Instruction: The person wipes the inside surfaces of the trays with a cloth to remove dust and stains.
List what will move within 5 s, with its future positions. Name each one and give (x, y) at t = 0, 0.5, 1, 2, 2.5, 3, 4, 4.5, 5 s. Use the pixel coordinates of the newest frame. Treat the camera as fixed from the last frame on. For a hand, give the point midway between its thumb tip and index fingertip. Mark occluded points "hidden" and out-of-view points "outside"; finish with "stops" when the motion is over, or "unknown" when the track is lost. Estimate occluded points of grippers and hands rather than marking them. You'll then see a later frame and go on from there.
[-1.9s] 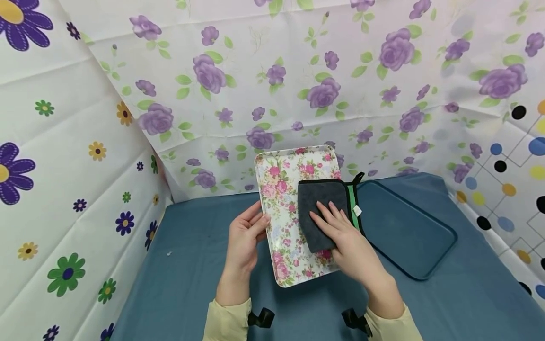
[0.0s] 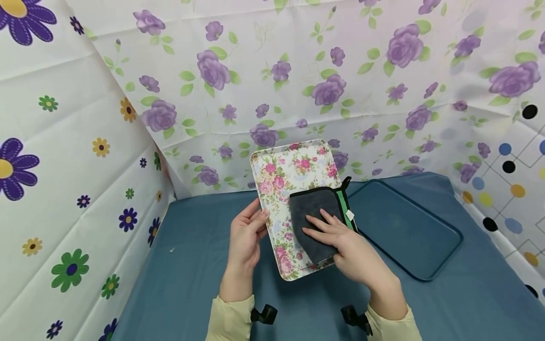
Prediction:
white floral tray: (304, 208) (304, 209) (302, 208) (300, 207) (300, 208) (301, 209) (292, 204) stops
gray and green cloth: (319, 224) (329, 221) (306, 233) (298, 239) (309, 233) (320, 226) (315, 232) (298, 243) (298, 244)
right hand: (318, 236) (327, 233) (309, 246) (304, 252) (312, 243) (320, 237) (316, 244) (306, 257) (306, 259)

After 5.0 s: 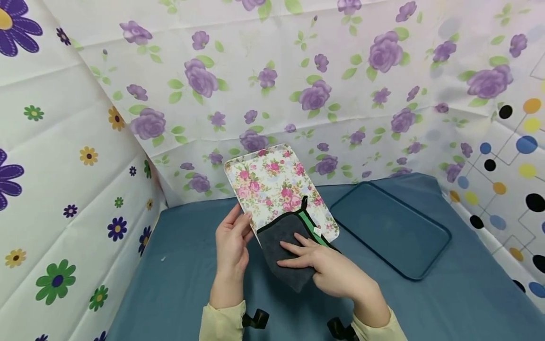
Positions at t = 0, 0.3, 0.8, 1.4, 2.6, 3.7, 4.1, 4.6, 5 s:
white floral tray: (281, 207) (280, 208) (281, 208) (282, 208) (245, 260) (238, 269) stops
gray and green cloth: (289, 247) (293, 247) (308, 240) (319, 234) (358, 222) (361, 225) (365, 221) (414, 207) (421, 209)
left hand: (245, 205) (244, 205) (242, 205) (245, 205) (211, 244) (205, 250) (241, 237) (347, 245) (367, 245)
right hand: (297, 262) (301, 261) (313, 252) (321, 245) (359, 216) (363, 220) (369, 215) (415, 201) (424, 203)

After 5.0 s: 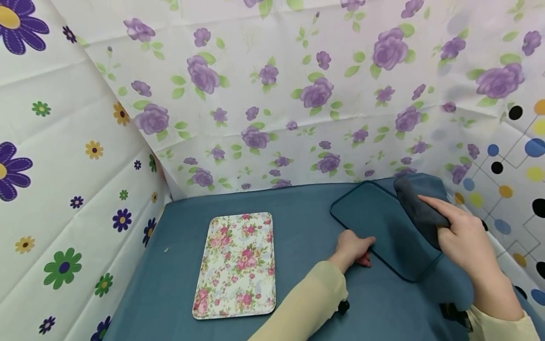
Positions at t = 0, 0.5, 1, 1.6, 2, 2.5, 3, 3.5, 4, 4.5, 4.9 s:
dark teal tray: (390, 230) (389, 231) (382, 234) (351, 235) (315, 232) (307, 227) (310, 227) (315, 230) (316, 228) (322, 225) (330, 226)
gray and green cloth: (421, 211) (422, 211) (421, 210) (394, 209) (367, 203) (352, 193) (349, 191) (342, 190) (306, 207) (313, 205) (320, 209)
left hand: (366, 244) (359, 242) (345, 229) (316, 225) (284, 219) (274, 217) (276, 216) (280, 218) (283, 219) (289, 224) (293, 229)
right hand: (424, 205) (428, 204) (428, 205) (401, 202) (372, 196) (362, 193) (358, 193) (348, 198) (309, 221) (309, 217) (311, 221)

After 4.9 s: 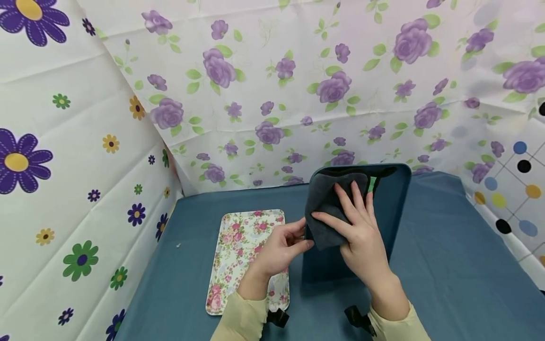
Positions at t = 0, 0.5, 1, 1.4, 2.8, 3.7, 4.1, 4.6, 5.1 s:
dark teal tray: (353, 224) (351, 225) (347, 224) (348, 223) (347, 222) (344, 218) (344, 217) (342, 216) (339, 214)
gray and green cloth: (338, 206) (351, 201) (367, 195) (368, 195) (329, 211) (354, 201) (356, 200) (346, 202) (319, 213)
left hand: (309, 226) (306, 224) (302, 223) (303, 225) (306, 222) (300, 216) stops
right hand: (329, 218) (335, 209) (356, 199) (360, 194) (324, 217) (351, 209) (352, 207) (346, 211) (323, 221)

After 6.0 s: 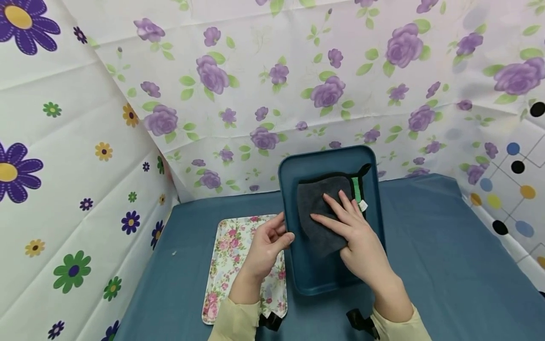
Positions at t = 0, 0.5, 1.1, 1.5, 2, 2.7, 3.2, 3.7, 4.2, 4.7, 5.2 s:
dark teal tray: (333, 219) (332, 217) (329, 216) (328, 217) (326, 215) (324, 212) (323, 213) (322, 214) (319, 212) (319, 209) (316, 206)
gray and green cloth: (327, 212) (341, 207) (324, 213) (310, 221) (306, 222) (326, 211) (333, 209) (319, 217) (305, 226) (305, 226) (322, 219)
left hand: (289, 218) (288, 217) (286, 216) (285, 213) (283, 213) (282, 214) (282, 214) (281, 212) stops
right hand: (330, 224) (342, 219) (326, 226) (314, 233) (308, 236) (329, 226) (334, 223) (320, 230) (308, 241) (310, 240) (328, 232)

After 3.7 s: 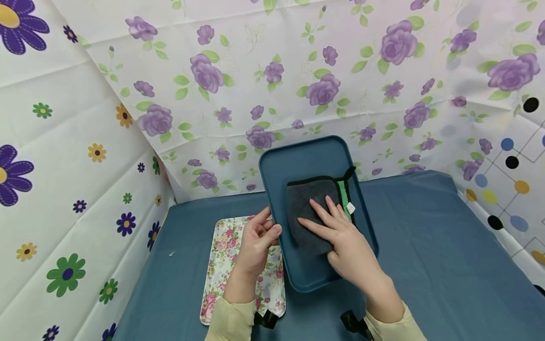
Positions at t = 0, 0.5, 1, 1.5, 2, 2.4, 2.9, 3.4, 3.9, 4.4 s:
dark teal tray: (318, 212) (316, 210) (316, 208) (312, 204) (312, 206) (310, 207) (308, 204) (307, 204) (303, 202) (302, 201)
gray and green cloth: (316, 215) (302, 224) (302, 225) (319, 218) (324, 214) (311, 223) (297, 234) (302, 232) (323, 221) (317, 224)
left hand: (278, 211) (277, 211) (278, 210) (275, 210) (272, 209) (271, 207) (268, 206) (268, 207) (266, 206) (264, 205)
right hand: (317, 229) (306, 239) (307, 238) (325, 230) (326, 227) (314, 234) (300, 246) (311, 243) (328, 232) (322, 236)

